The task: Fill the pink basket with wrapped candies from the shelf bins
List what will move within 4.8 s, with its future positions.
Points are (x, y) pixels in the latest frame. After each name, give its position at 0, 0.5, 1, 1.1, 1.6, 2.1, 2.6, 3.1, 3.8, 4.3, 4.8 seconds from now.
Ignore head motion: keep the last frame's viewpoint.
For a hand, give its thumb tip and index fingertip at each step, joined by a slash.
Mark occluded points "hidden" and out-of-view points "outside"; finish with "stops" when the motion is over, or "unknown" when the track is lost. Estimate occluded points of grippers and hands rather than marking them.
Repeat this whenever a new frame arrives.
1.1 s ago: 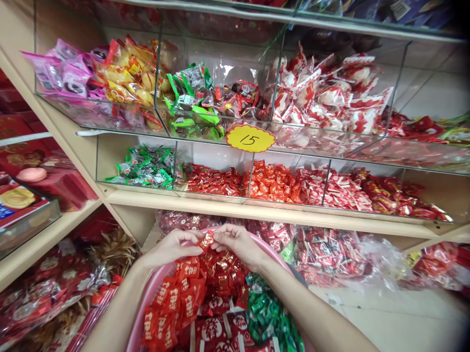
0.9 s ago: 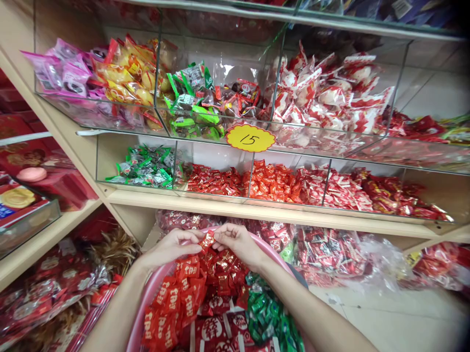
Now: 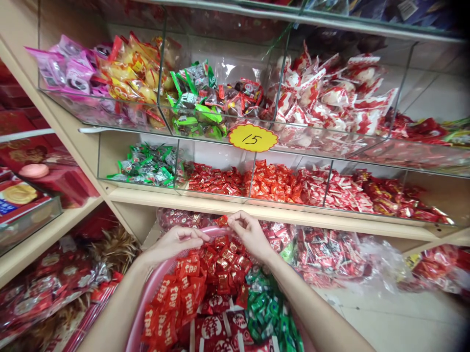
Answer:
small red and gold wrapped candy: (222, 221) (218, 243) hidden hidden hidden hidden hidden hidden hidden hidden hidden
left hand: (204, 242)/(201, 251) (202, 237)/(210, 238) (203, 238)/(209, 240) (205, 239)/(210, 241) (203, 239)/(207, 245) (203, 239)/(208, 243) (199, 233)/(204, 241) (206, 243)/(202, 251) (201, 234)/(206, 238) (202, 235)/(203, 242) (202, 236)/(205, 244)
right hand: (227, 220)/(228, 224) (222, 241)/(220, 246) (220, 239)/(220, 239) (221, 229)/(220, 228) (231, 180)/(228, 179) (230, 174)/(226, 177) (215, 228)/(216, 234) (213, 233)/(209, 233) (211, 240)/(207, 231) (210, 241)/(212, 248) (207, 251)/(212, 258)

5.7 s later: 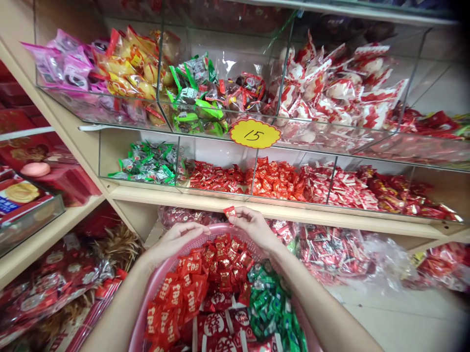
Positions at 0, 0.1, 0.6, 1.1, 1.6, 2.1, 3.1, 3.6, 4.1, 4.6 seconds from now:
small red and gold wrapped candy: (230, 212) (226, 220) (225, 235) hidden hidden hidden hidden hidden hidden hidden
left hand: (204, 230)/(211, 233) (204, 231)/(212, 233) (205, 231)/(211, 233) (205, 231)/(212, 234) (205, 232)/(211, 235) (205, 233)/(212, 236) (207, 239)/(205, 245) (203, 236)/(203, 241) (196, 233)/(202, 235) (206, 245)/(205, 253)
right hand: (228, 220)/(228, 217) (226, 227)/(226, 220) (223, 237)/(227, 234) (227, 230)/(233, 232) (229, 182)/(225, 178) (230, 186)/(227, 173) (210, 227)/(212, 229) (221, 226)/(206, 217) (212, 234)/(207, 235) (213, 229)/(214, 238)

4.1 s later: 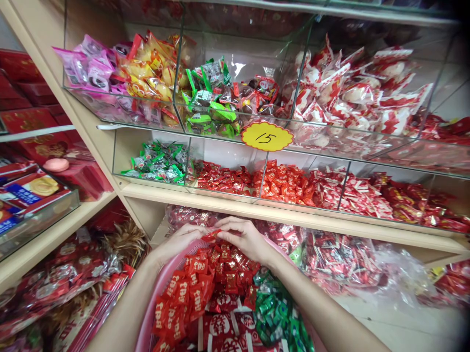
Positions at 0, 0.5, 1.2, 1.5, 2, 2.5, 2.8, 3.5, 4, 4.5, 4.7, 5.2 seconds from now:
pink plastic basket: (228, 306) (228, 307) (234, 304) (235, 304) (233, 304) (236, 300) (234, 298) (233, 298) (234, 298) (229, 304) stops
small red and gold wrapped candy: (211, 236) (218, 239) (253, 237) (257, 244) hidden hidden hidden hidden hidden hidden hidden hidden
left hand: (203, 233)/(208, 235) (214, 245)/(212, 253) (214, 235)/(221, 238) (214, 235)/(220, 239) (213, 236)/(220, 239) (214, 235)/(221, 237) (212, 235)/(219, 239) (213, 235)/(220, 239) (213, 235)/(219, 239) (214, 245)/(213, 246) (213, 248)/(209, 250) (213, 251)/(209, 252)
right hand: (220, 234)/(215, 235) (221, 230)/(222, 238) (251, 229)/(258, 240) (257, 237)/(262, 245) (256, 242)/(254, 242) (248, 188)/(244, 191) (239, 182)/(233, 181) (237, 184)/(234, 181) (236, 186)/(232, 179) (224, 245)/(217, 233) (223, 244)/(216, 236) (219, 237)/(225, 245)

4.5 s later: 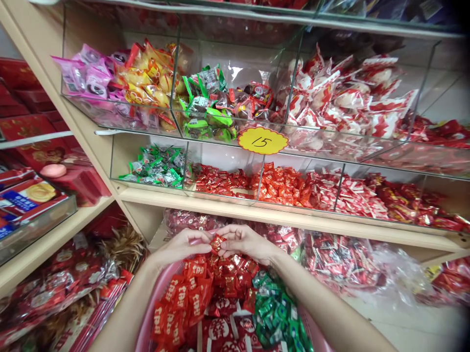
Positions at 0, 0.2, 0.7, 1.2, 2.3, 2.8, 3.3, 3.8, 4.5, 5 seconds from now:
pink plastic basket: (228, 308) (228, 308) (228, 307) (229, 309) (232, 310) (233, 311) (233, 306) (232, 299) (234, 304) (228, 306)
small red and gold wrapped candy: hidden hidden hidden hidden hidden hidden hidden hidden (221, 216) (216, 241)
left hand: (212, 249)/(212, 250) (212, 251)/(208, 254) (212, 255)/(208, 256) (213, 248)/(210, 251) (214, 242)/(220, 243) (214, 242)/(220, 243) (214, 242)/(220, 243) (212, 242)/(218, 245) (205, 226)/(216, 241) (213, 245)/(211, 247)
right hand: (223, 248)/(216, 237) (221, 247)/(215, 239) (218, 240)/(224, 248) (224, 234)/(226, 241) (257, 286)/(259, 294) unknown

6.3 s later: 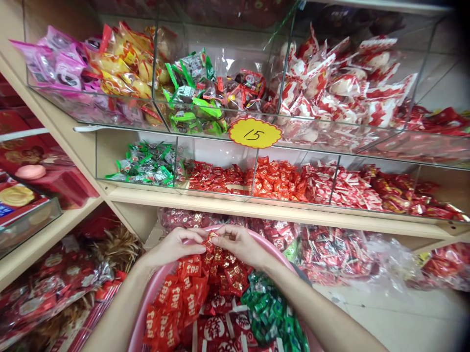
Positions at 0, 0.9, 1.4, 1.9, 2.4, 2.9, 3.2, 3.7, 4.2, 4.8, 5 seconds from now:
small red and gold wrapped candy: hidden hidden hidden hidden hidden (220, 174) (204, 210) (204, 231) (205, 231) (206, 233) (207, 234)
left hand: (207, 249)/(207, 250) (202, 231)/(204, 233) (202, 232)/(200, 232) (201, 232)/(200, 233) (202, 232)/(200, 235) (202, 231)/(201, 235) (204, 235)/(205, 237) (205, 240)/(206, 244) (206, 240)/(207, 244) (206, 243)/(200, 249) (207, 244)/(205, 249)
right hand: (214, 240)/(214, 242) (212, 234)/(215, 233) (211, 240)/(211, 237) (215, 196)/(212, 198) (227, 188)/(223, 185) (225, 171)/(218, 163) (215, 199)/(207, 190) (209, 225)/(208, 219) (212, 228)/(214, 234) (213, 229)/(218, 235) (213, 230)/(217, 236)

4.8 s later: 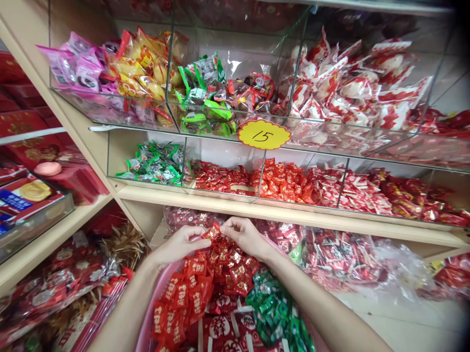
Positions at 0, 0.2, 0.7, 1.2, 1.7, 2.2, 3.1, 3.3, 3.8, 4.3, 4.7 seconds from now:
pink plastic basket: (228, 305) (227, 306) (228, 307) (228, 306) (228, 305) (230, 303) (234, 296) stops
small red and gold wrapped candy: (212, 232) (213, 233) (213, 236) (215, 244) (218, 246) hidden hidden hidden hidden hidden hidden
left hand: (213, 241)/(206, 248) (213, 243)/(211, 248) (213, 245)/(207, 253) (211, 231)/(215, 234) stops
right hand: (220, 228)/(224, 234) (220, 229)/(224, 235) (219, 230)/(221, 237) (220, 236)/(225, 245) (220, 242)/(225, 248) (220, 228)/(226, 236) (234, 171)/(233, 167) (230, 178)/(226, 168) unknown

